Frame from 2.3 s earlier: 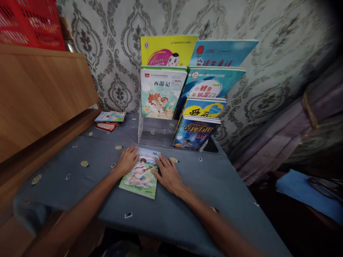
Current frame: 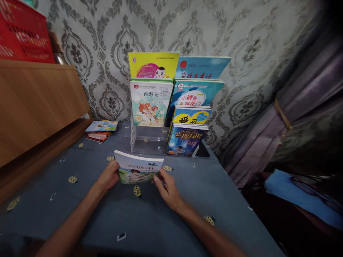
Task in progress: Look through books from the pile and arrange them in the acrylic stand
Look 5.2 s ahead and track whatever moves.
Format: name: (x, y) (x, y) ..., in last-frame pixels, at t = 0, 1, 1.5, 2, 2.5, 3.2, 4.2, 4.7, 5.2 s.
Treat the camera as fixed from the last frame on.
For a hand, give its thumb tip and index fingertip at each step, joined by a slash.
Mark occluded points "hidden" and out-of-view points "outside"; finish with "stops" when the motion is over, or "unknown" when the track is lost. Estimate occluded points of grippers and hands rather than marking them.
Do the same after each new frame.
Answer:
book with boy playing guitar on cover: (138, 171) (138, 169) (138, 169) (137, 168) (137, 167) (140, 157) (153, 121) (149, 117) (147, 120)
left hand: (119, 161)/(126, 161) (119, 162)/(125, 162) (119, 162)/(126, 163) (119, 163)/(126, 163) (121, 162)/(125, 165) (130, 152)/(130, 151) (140, 118)/(138, 117) (138, 115)/(137, 112) (136, 118)/(134, 118)
right hand: (154, 176)/(150, 176) (153, 176)/(153, 179) (153, 176)/(152, 178) (153, 176)/(152, 179) (153, 176)/(152, 179) (154, 164)/(152, 163) (167, 124)/(165, 118) (163, 124)/(164, 110) (159, 127)/(162, 111)

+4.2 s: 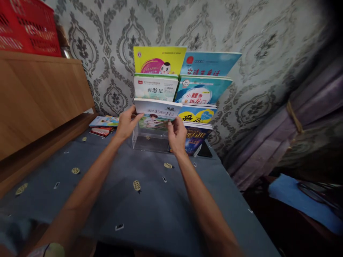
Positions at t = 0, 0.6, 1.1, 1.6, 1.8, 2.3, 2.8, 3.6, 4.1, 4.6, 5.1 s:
book with boy playing guitar on cover: (156, 117) (152, 114) (149, 117) (149, 120) (149, 119) (149, 118) (149, 119) stops
left hand: (142, 114)/(140, 113) (141, 111)/(140, 108) (139, 114)/(136, 114) (138, 116)/(136, 116) (137, 116)/(136, 114) (135, 115)/(136, 115) (135, 115)/(135, 115) (134, 111)/(135, 116) (133, 115)/(134, 117) (130, 124)/(132, 126) (114, 131)/(115, 131)
right hand: (169, 122)/(167, 115) (165, 121)/(167, 107) (161, 123)/(165, 108) (156, 129)/(162, 115) (156, 129)/(161, 117) (156, 129)/(158, 120) (157, 129)/(158, 120) (158, 128)/(158, 121) (160, 127)/(158, 121) (158, 129)/(156, 123) (138, 167)/(132, 166)

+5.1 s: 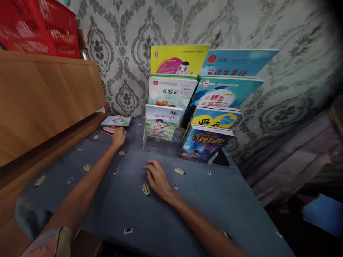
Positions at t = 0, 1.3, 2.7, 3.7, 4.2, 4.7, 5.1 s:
book with girl in blue dress on cover: (116, 121) (118, 126) (125, 171) (148, 192) stops
left hand: (125, 131)/(126, 131) (121, 138)/(124, 136) (114, 175)/(115, 162) (149, 184)/(149, 171) (150, 174)/(151, 165) (149, 174)/(150, 165) (147, 173)/(149, 164)
right hand: (149, 170)/(142, 168) (146, 174)/(140, 173) (148, 178)/(141, 174) (153, 175)/(148, 170) (153, 175)/(148, 168) (153, 174)/(152, 164) (157, 171)/(158, 162)

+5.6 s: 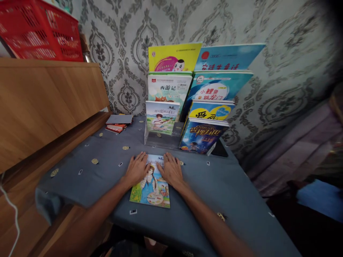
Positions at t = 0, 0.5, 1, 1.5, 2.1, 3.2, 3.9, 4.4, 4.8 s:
book with girl in blue dress on cover: (151, 180) (149, 180) (139, 181) (140, 180) (138, 170) (138, 171) (138, 171) (145, 173) (143, 173)
left hand: (149, 163)/(148, 156) (148, 163)/(149, 156) (147, 156)/(148, 158) (157, 188)/(153, 168) (156, 181)/(156, 173) (156, 177)/(157, 173) (134, 160)/(138, 156) (134, 173)/(133, 168) (141, 199)/(145, 183)
right hand: (158, 163)/(163, 155) (163, 162)/(163, 158) (165, 162)/(164, 170) (166, 160)/(167, 172) (165, 160)/(165, 169) (160, 165)/(161, 174) (157, 181)/(158, 172) (166, 165)/(161, 161) (160, 168)/(157, 166)

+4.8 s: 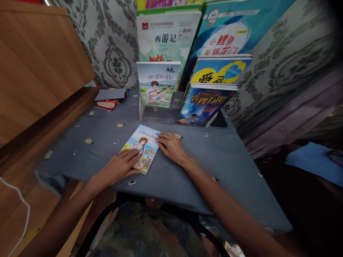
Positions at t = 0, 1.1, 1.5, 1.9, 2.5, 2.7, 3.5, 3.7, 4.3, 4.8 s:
book with girl in blue dress on cover: (139, 148) (141, 147) (141, 149) (142, 149) (142, 149) (140, 149) (145, 139) stops
left hand: (139, 172)/(143, 157) (138, 171)/(141, 163) (139, 165)/(145, 154) (148, 139)/(148, 131) (148, 142)/(152, 134) (137, 138)/(141, 131) (140, 131)/(141, 125) (139, 131)/(141, 125) (139, 136)/(141, 130) (137, 144)/(138, 138)
right hand: (157, 142)/(153, 141) (136, 174)/(133, 153) (150, 153)/(150, 138) (154, 146)/(154, 133) (155, 144)/(156, 132) (154, 148)/(155, 138) (155, 136)/(154, 129) (154, 138)/(154, 130) (154, 158)/(148, 150) (153, 160)/(149, 149)

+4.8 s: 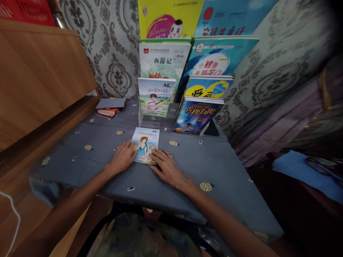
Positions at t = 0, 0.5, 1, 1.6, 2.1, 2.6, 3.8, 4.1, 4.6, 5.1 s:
book with girl in blue dress on cover: (144, 146) (144, 146) (143, 139) (152, 154) (152, 154) (151, 153) (149, 149) (155, 142) (152, 143) (152, 140)
left hand: (137, 151)/(138, 144) (132, 135)/(130, 134) (141, 133)/(138, 135) (144, 168)/(148, 162) (141, 146)/(142, 142) (167, 155)/(175, 148) (147, 158)/(151, 154) (146, 142)/(142, 150) (139, 129)/(141, 133) (135, 128)/(142, 133)
right hand: (152, 166)/(148, 156) (151, 167)/(148, 156) (154, 161)/(150, 154) (175, 142)/(171, 140) (174, 142)/(172, 142) (177, 139)/(173, 143) (173, 143)/(168, 142) (170, 149)/(168, 138) (168, 149)/(162, 149) (167, 149)/(162, 147)

